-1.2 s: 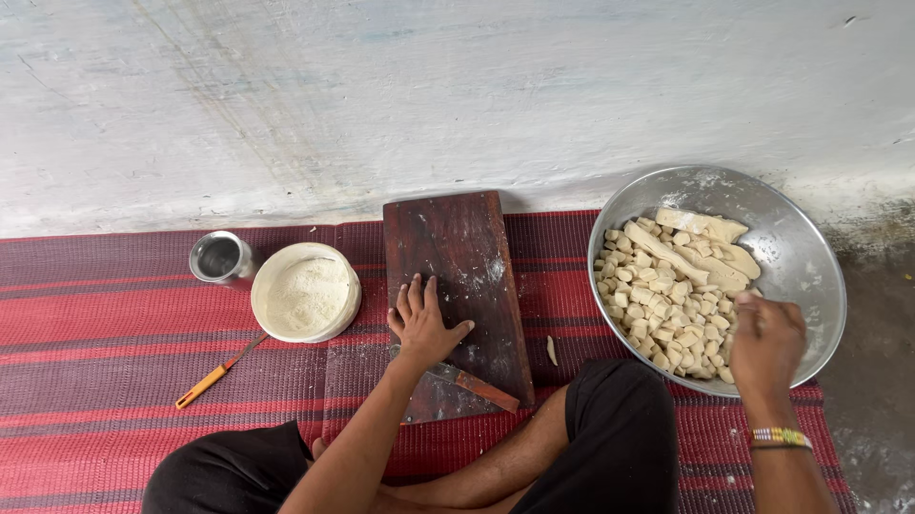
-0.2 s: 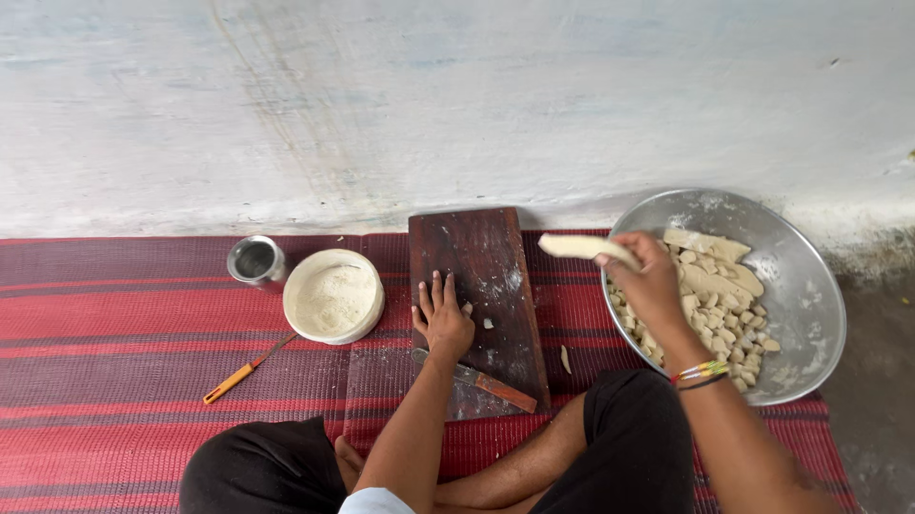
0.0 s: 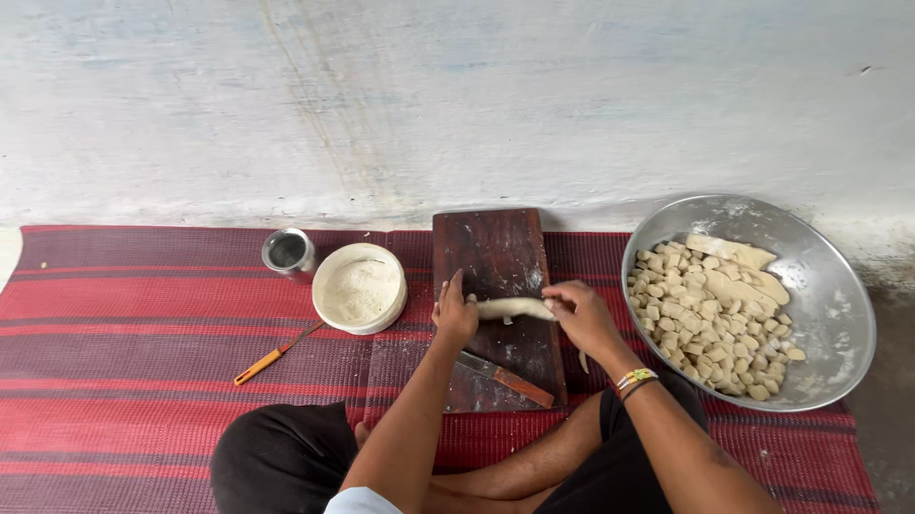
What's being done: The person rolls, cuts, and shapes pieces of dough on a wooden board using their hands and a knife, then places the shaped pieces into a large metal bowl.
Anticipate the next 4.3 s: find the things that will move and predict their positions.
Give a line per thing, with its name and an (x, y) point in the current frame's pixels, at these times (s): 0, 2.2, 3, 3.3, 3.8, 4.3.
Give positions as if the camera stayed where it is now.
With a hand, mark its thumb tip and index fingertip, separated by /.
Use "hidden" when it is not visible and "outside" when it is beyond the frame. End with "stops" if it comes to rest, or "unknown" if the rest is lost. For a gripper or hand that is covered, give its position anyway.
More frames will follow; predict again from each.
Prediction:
long dough rope: (512, 307) (438, 297) (465, 315) (475, 322) (466, 275) (468, 294)
left hand: (472, 296)/(458, 271) (463, 302)/(455, 269) (468, 289)/(460, 259) (474, 338)/(470, 306) (459, 246)/(446, 211) (466, 303)/(455, 271)

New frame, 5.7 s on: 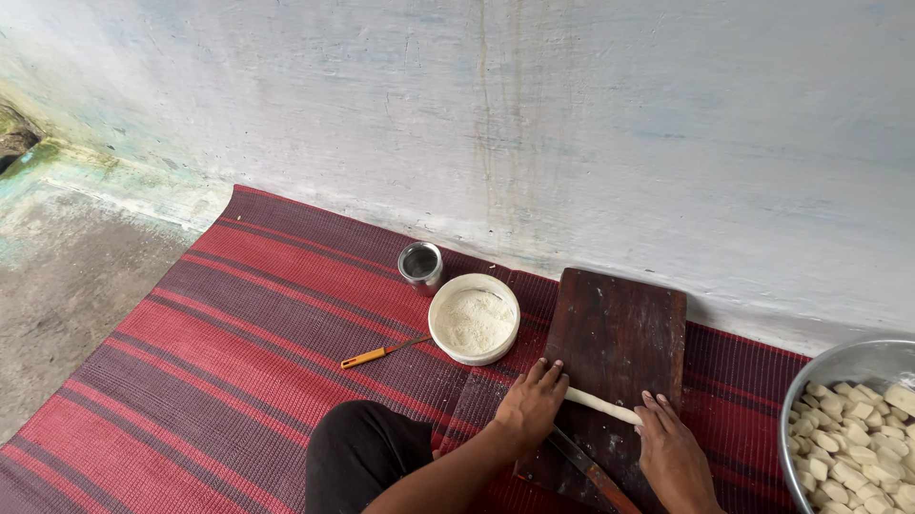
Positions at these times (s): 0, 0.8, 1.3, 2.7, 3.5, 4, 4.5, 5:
long dough rope: (598, 404) (603, 384) (589, 386) (583, 385) (592, 391) stops
knife with reddish wooden handle: (592, 470) (592, 470) (616, 501) (651, 451) (631, 424) (619, 424) (616, 429) (612, 437)
left hand: (549, 410)/(565, 376) (566, 404)/(560, 373) (581, 387)/(593, 377) (621, 398)/(623, 385) (605, 399)/(608, 395) (586, 394)/(588, 388) (581, 394)/(584, 382) (570, 393)/(575, 379)
right hand: (636, 427)/(637, 400) (674, 386)/(675, 373) outside/(625, 496) (637, 489)/(655, 440) (617, 449)/(628, 406) (608, 459)/(618, 413) (605, 465)/(615, 418) (605, 471)/(615, 424)

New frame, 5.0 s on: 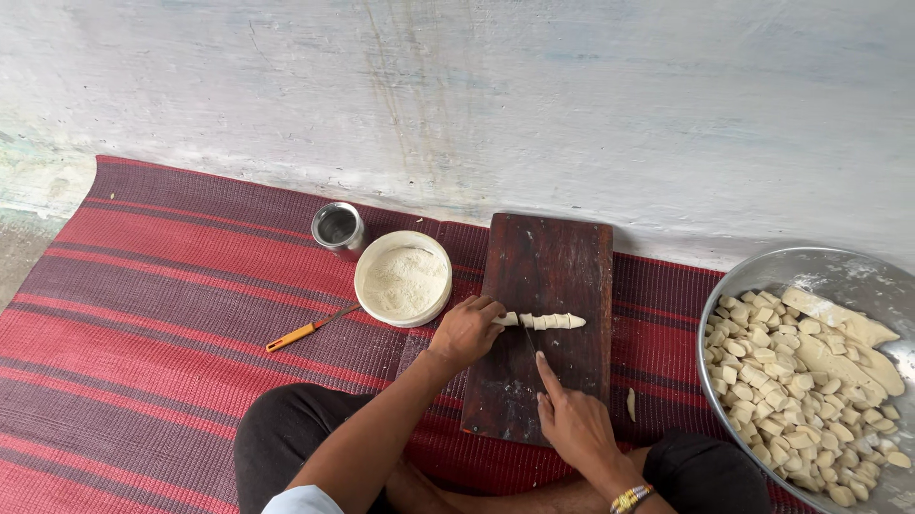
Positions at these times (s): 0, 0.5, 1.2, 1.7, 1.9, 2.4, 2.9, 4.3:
long dough rope: (523, 321) (537, 313) (532, 323) (533, 323) (533, 319) (533, 319) (532, 321) (549, 313)
knife with reddish wooden handle: (540, 366) (547, 347) (537, 367) (529, 363) (532, 353) (528, 366) (508, 353) (556, 397)
left hand: (501, 328)/(504, 314) (524, 321)/(527, 314) (502, 331)/(504, 318) (493, 333)/(495, 320) (493, 331)/(496, 319) (493, 335)/(491, 319) (489, 332)/(488, 321) (529, 327)/(533, 347)
right hand: (541, 395)/(546, 350) (542, 377)/(549, 334) (538, 401)/(540, 357) (531, 397)/(533, 353) (530, 387)/(534, 343) (528, 399)/(530, 354) (505, 380)/(510, 339) (632, 375)/(640, 371)

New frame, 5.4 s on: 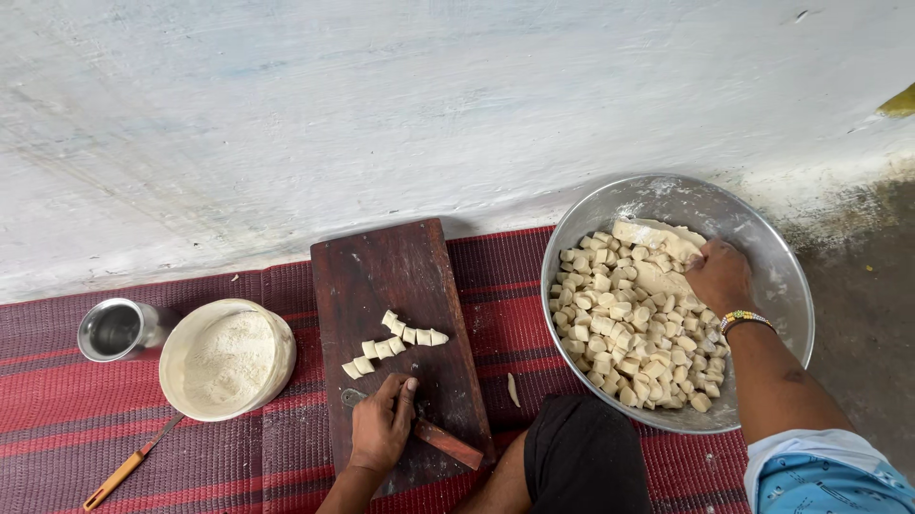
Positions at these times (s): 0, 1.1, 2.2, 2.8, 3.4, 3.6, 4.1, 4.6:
small dough lump: hidden (392, 373) (415, 407) hidden hidden hidden hidden hidden
left hand: (412, 381)/(412, 388) (392, 369)/(406, 362) (409, 404)/(412, 400) (362, 382)/(402, 366) (289, 426)/(350, 368) (332, 426)/(398, 363) (342, 396)/(409, 354) (330, 406)/(406, 351)
right hand: (696, 259)/(702, 255) (417, 414)/(396, 387) (422, 416)/(411, 395) (398, 449)/(377, 423) (345, 398)/(374, 343) (366, 388)/(400, 326) (344, 458)/(358, 358) (341, 410)/(367, 325)

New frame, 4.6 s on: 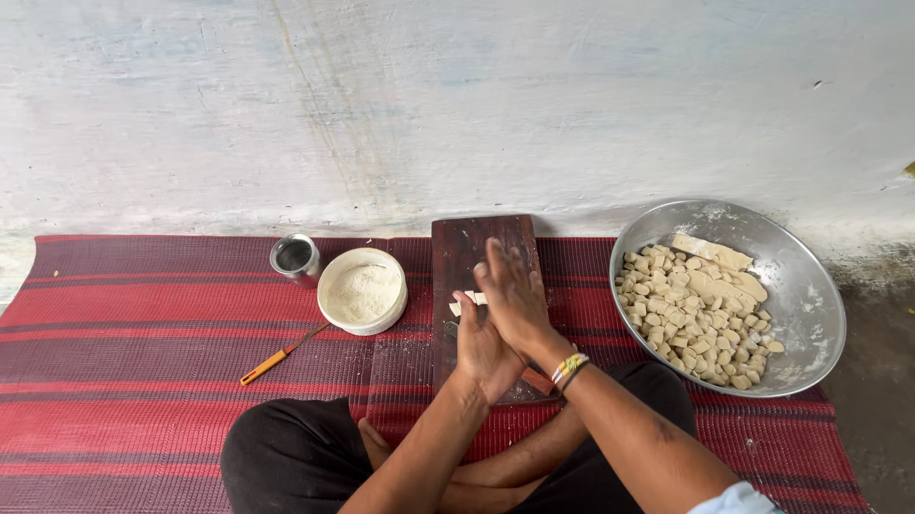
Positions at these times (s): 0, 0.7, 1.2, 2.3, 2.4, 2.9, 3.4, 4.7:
small dough lump: hidden hidden hidden (486, 342) (489, 345) (500, 356) hidden hidden
left hand: (456, 285)/(505, 270) (469, 301)/(503, 287) (465, 302)/(510, 290) (464, 295)/(509, 283) (470, 302)/(500, 287) (454, 311)/(512, 304) (451, 308)/(481, 287) (469, 309)/(479, 277)
right hand: (470, 279)/(482, 241) (462, 292)/(471, 249) (460, 315)/(469, 269) (510, 257)/(482, 241) (513, 254)/(489, 237) (491, 280)/(485, 257) (478, 312)/(474, 275) (517, 290)/(489, 254)

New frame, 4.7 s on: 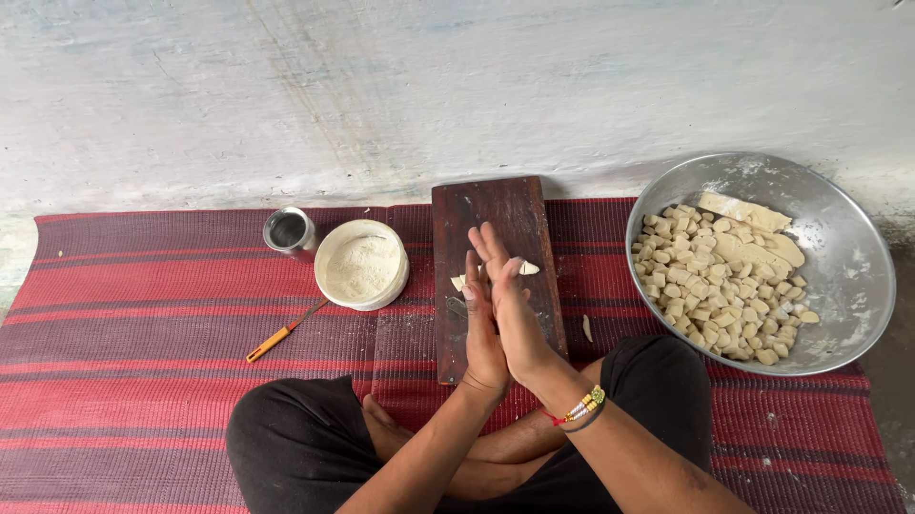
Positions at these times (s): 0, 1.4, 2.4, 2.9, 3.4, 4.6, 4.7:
small dough lump: hidden (554, 316) (487, 315) (505, 304) (520, 294) stops
left hand: (463, 292)/(476, 254) (499, 248)/(530, 246) (460, 310)/(468, 325) (445, 286)/(446, 293) (449, 291)/(448, 299) (464, 311)/(451, 278) (472, 312)/(450, 272)
right hand: (512, 275)/(484, 231) (566, 326)/(556, 299) (474, 325)/(477, 325) (523, 275)/(526, 316) (523, 304)/(526, 298) (687, 261)/(700, 259) (716, 253)/(746, 240)

